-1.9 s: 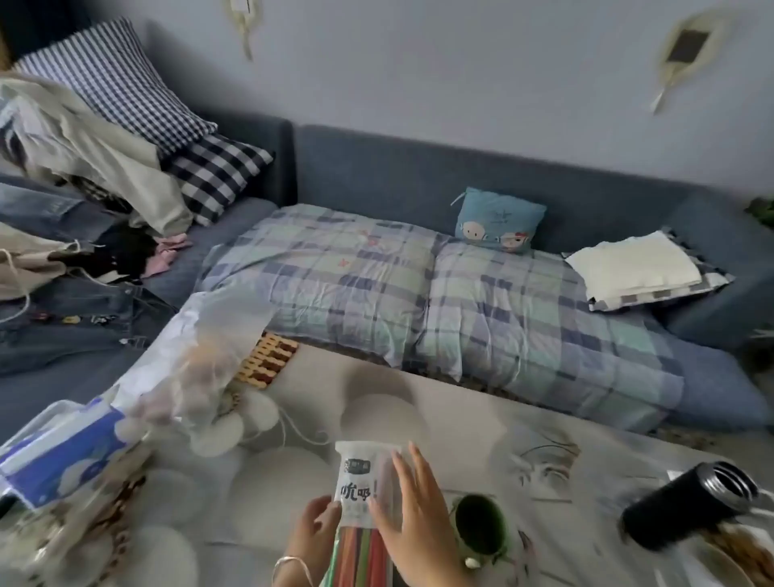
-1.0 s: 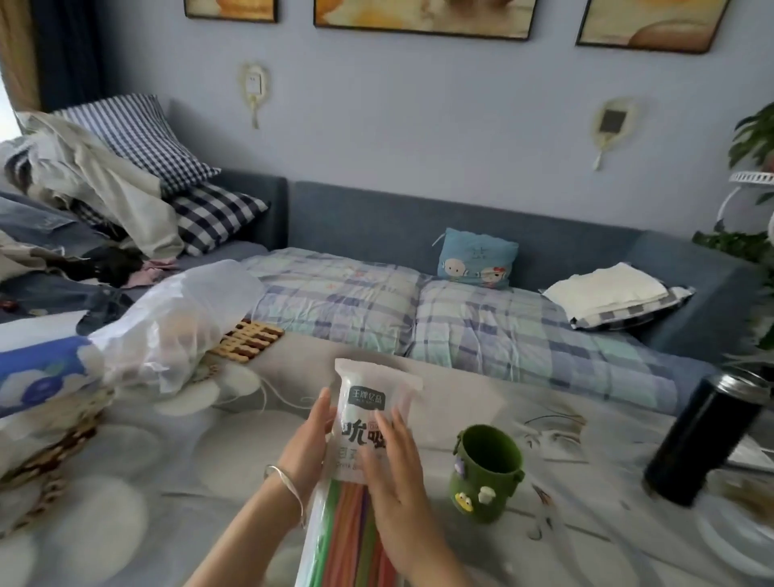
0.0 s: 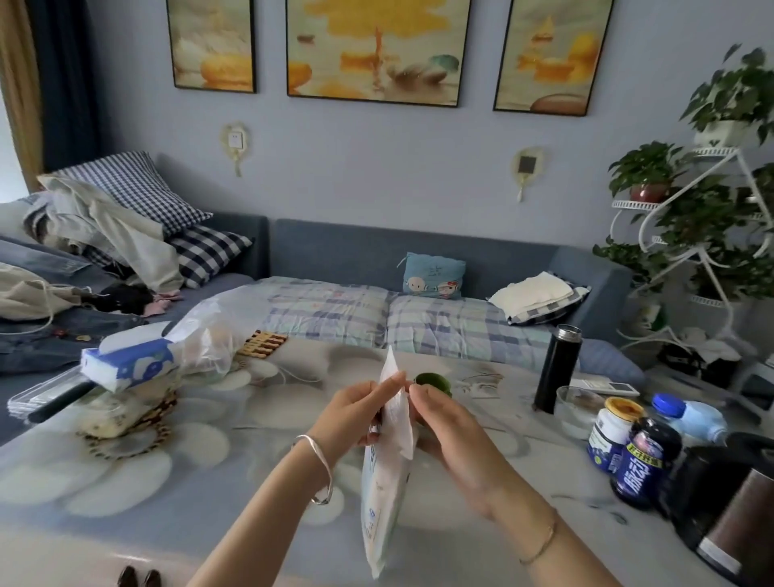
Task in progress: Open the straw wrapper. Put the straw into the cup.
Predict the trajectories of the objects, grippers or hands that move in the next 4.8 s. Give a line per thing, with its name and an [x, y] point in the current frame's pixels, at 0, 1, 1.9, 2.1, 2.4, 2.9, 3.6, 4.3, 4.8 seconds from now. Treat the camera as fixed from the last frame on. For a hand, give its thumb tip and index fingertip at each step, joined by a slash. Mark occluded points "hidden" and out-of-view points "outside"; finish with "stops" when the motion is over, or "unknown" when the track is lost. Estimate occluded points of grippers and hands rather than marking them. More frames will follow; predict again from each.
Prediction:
white translucent straw packet: [386, 472] [381, 480] [379, 395] [361, 352] [344, 364] [327, 368] [309, 396] [311, 403] [308, 405]
bunch of purple, green and orange straws: hidden hidden hidden hidden hidden hidden hidden [420, 394] [453, 374]
left hand: [401, 373]/[400, 397] [398, 390]/[390, 421] [372, 355]/[371, 375] [334, 338]/[394, 381] [345, 331]/[390, 346] [398, 400]/[370, 393] [367, 381]/[368, 386] [364, 381]/[368, 385] [362, 377]/[369, 379]
right hand: [411, 389]/[380, 389] [399, 407]/[375, 413] [405, 320]/[397, 336] [372, 316]/[372, 322] [376, 334]/[375, 336] [412, 401]/[398, 400] [406, 394]/[403, 398] [437, 374]/[433, 382] [456, 355]/[449, 364]

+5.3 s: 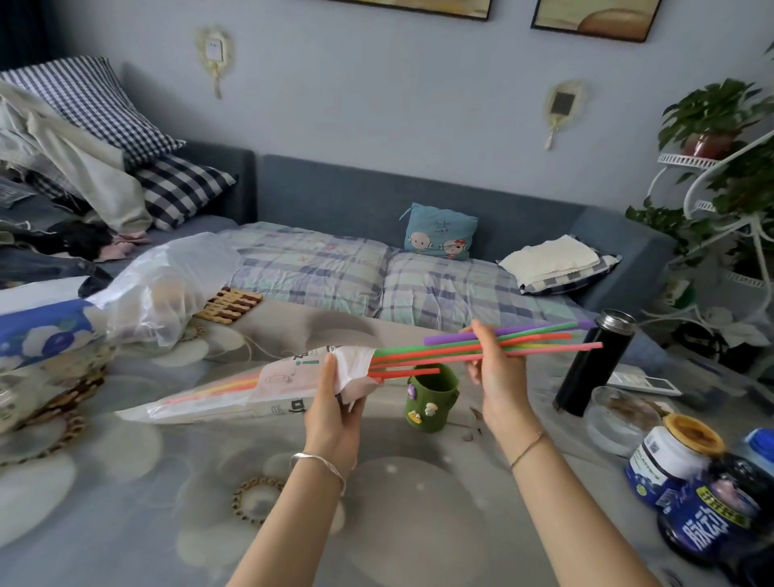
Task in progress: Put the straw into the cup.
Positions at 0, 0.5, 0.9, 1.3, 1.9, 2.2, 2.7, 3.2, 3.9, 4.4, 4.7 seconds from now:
white translucent straw packet: [256, 391] [247, 384] [270, 373] [260, 371] [262, 375] [255, 380] [257, 383] [249, 373] [230, 373] [209, 402] [223, 401]
bunch of purple, green and orange straws: [484, 346] [538, 300] [496, 326] [517, 311] [468, 344] [472, 357] [464, 347] [465, 351] [451, 358] stops
bunch of mostly orange and pink straws: hidden hidden hidden hidden hidden hidden hidden hidden hidden [437, 371] [453, 374]
left hand: [338, 355]/[348, 354] [330, 353]/[342, 359] [349, 350]/[357, 359] [342, 349]/[349, 356] [345, 353]/[346, 361] [337, 360]/[343, 366] [337, 359]/[338, 366] [341, 355]/[349, 358] [349, 353]/[351, 355] [325, 352]/[345, 360] [336, 354]/[353, 356]
right hand: [473, 319]/[466, 333] [529, 279]/[522, 301] [482, 308]/[479, 326] [502, 294]/[498, 309] [451, 337]/[450, 352] [448, 358]/[442, 357] [440, 362]/[431, 360] [453, 369]/[465, 373] [414, 373]/[415, 382] [455, 349]/[454, 369] [446, 338]/[438, 362]

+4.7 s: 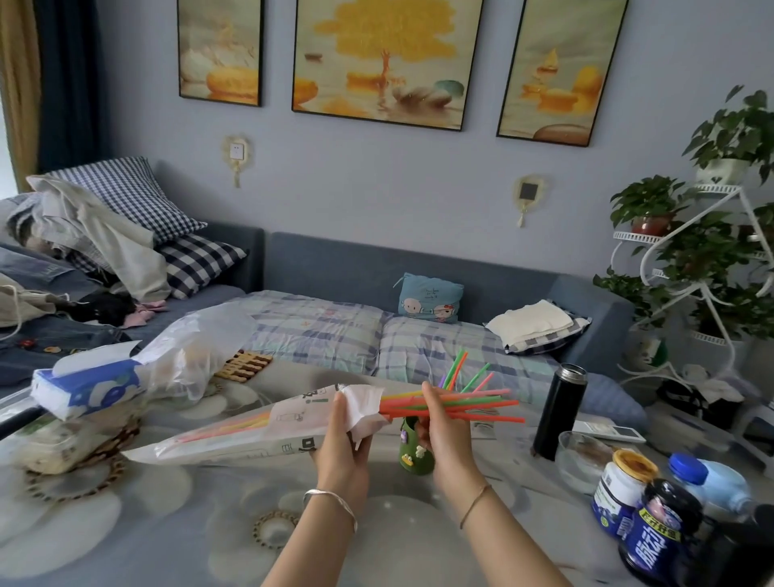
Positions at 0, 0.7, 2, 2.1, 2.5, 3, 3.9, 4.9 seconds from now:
white translucent straw packet: [264, 430] [262, 450] [279, 431] [277, 431] [261, 432] [261, 434] [251, 438] [255, 437]
bunch of mostly orange and pink straws: [429, 405] [438, 369] [448, 372] [447, 370] [471, 362] [460, 355] [457, 367] [436, 375]
left hand: [347, 394]/[358, 397] [322, 402]/[331, 406] [343, 407]/[349, 408] [340, 407]/[347, 409] [326, 406]/[331, 409] [326, 406]/[334, 405] [318, 404]/[323, 406] [320, 408]/[328, 406]
right hand: [424, 380]/[419, 397] [467, 348]/[449, 358] [467, 365]/[452, 378] [465, 363]/[451, 377] [493, 351]/[477, 365] [470, 345]/[460, 364] [454, 373]/[461, 399] [447, 363]/[436, 374]

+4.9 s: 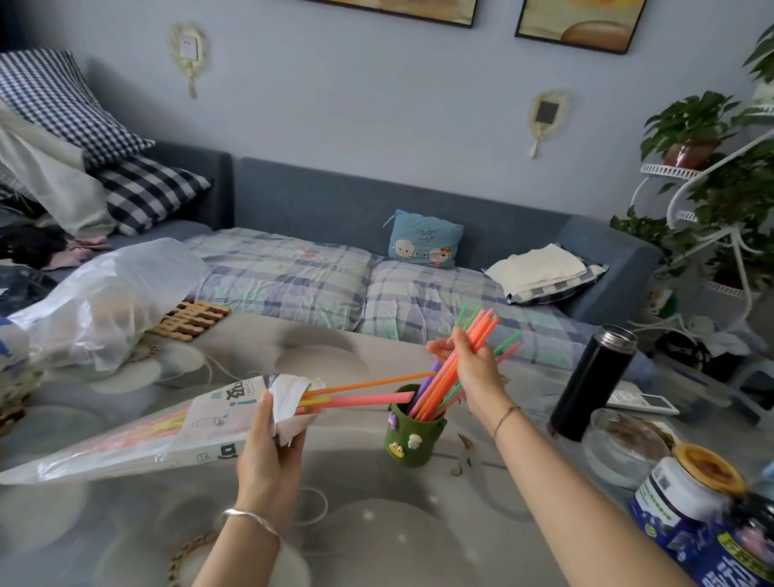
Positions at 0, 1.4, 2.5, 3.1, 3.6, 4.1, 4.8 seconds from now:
white translucent straw packet: [169, 438] [188, 304] [128, 417] [131, 443] [147, 447] [185, 432] [195, 433]
bunch of mostly orange and pink straws: [453, 367] [695, 533] stops
bunch of orange and green straws: hidden hidden [363, 528] [397, 457] [429, 444] [523, 408] [581, 292]
left hand: [271, 392]/[286, 385] [332, 365]/[315, 351] [281, 384]/[319, 390] [269, 385]/[308, 384] [271, 386]/[310, 387] [295, 385]/[318, 391] [292, 396]/[318, 404]
right hand: [455, 327]/[438, 341] [433, 412]/[404, 405] [384, 405]/[381, 430] [417, 365]/[394, 384] [426, 357]/[405, 384] [441, 350]/[424, 379] [529, 287]/[507, 327]

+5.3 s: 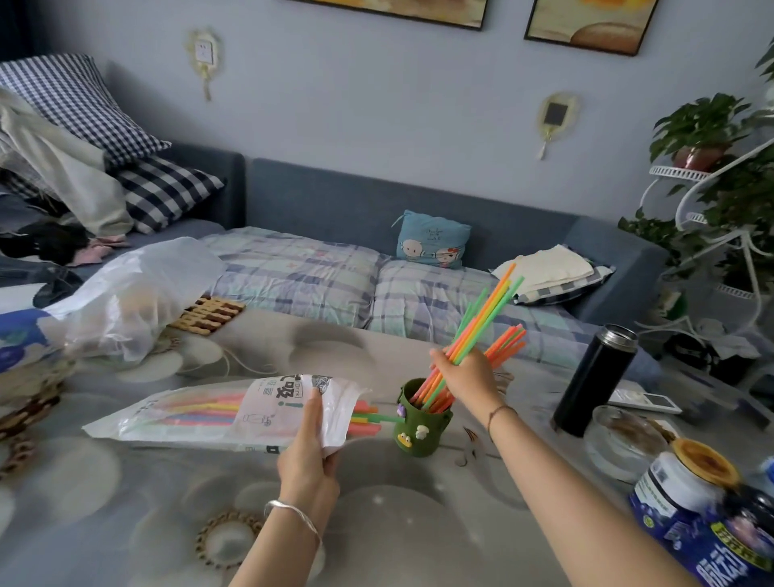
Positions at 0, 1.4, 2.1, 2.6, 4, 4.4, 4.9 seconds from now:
white translucent straw packet: [230, 415] [177, 406] [128, 448] [135, 452] [199, 444] [218, 434] [228, 430]
bunch of orange and green straws: [469, 335] [477, 371] [477, 371] [477, 371] [477, 371] [477, 371] hidden
bunch of pink, green and yellow straws: hidden [383, 446] [384, 495] [396, 487] [566, 389] [574, 327] [479, 335]
left hand: [319, 387]/[326, 401] [318, 383]/[313, 397] [285, 395]/[300, 409] [278, 397]/[294, 407] [307, 401]/[311, 416] [308, 395]/[312, 408] [317, 401]/[316, 413]
right hand: [432, 345]/[434, 366] [438, 378]/[416, 398] [417, 398]/[416, 410] [434, 368]/[425, 391] [481, 339]/[461, 371] [515, 309]/[495, 338] [444, 334]/[437, 363]

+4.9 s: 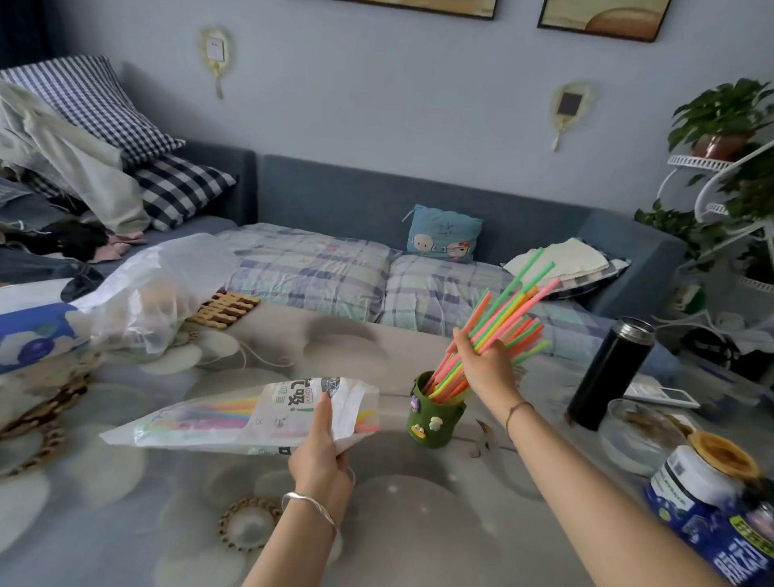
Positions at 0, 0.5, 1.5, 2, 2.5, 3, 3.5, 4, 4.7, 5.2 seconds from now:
white translucent straw packet: [248, 419] [256, 418] [211, 407] [248, 322] [153, 392] [177, 442] [178, 442] [179, 438] [217, 441] [227, 434]
bunch of pink, green and yellow straws: [493, 327] [470, 348] [489, 375] [489, 375] [489, 375] hidden hidden hidden hidden hidden
bunch of yellow, blue and orange straws: hidden hidden hidden hidden [409, 431] [399, 425] [422, 404] [477, 401] [518, 347] [551, 334]
left hand: [334, 392]/[332, 404] [338, 392]/[337, 402] [329, 382]/[329, 399] [390, 403]/[369, 401] [321, 381]/[295, 389] [306, 391]/[317, 403] [302, 390]/[312, 397] [305, 396]/[312, 403] [325, 394]/[330, 409] [324, 398]/[325, 413]
right hand: [458, 327]/[450, 356] [451, 324]/[447, 348] [484, 400]/[519, 391] [423, 420]/[398, 413] [419, 405]/[414, 413] [433, 365]/[398, 405] [445, 352]/[422, 379] [486, 344]/[475, 377] [474, 315]/[456, 353] [512, 314]/[496, 343]

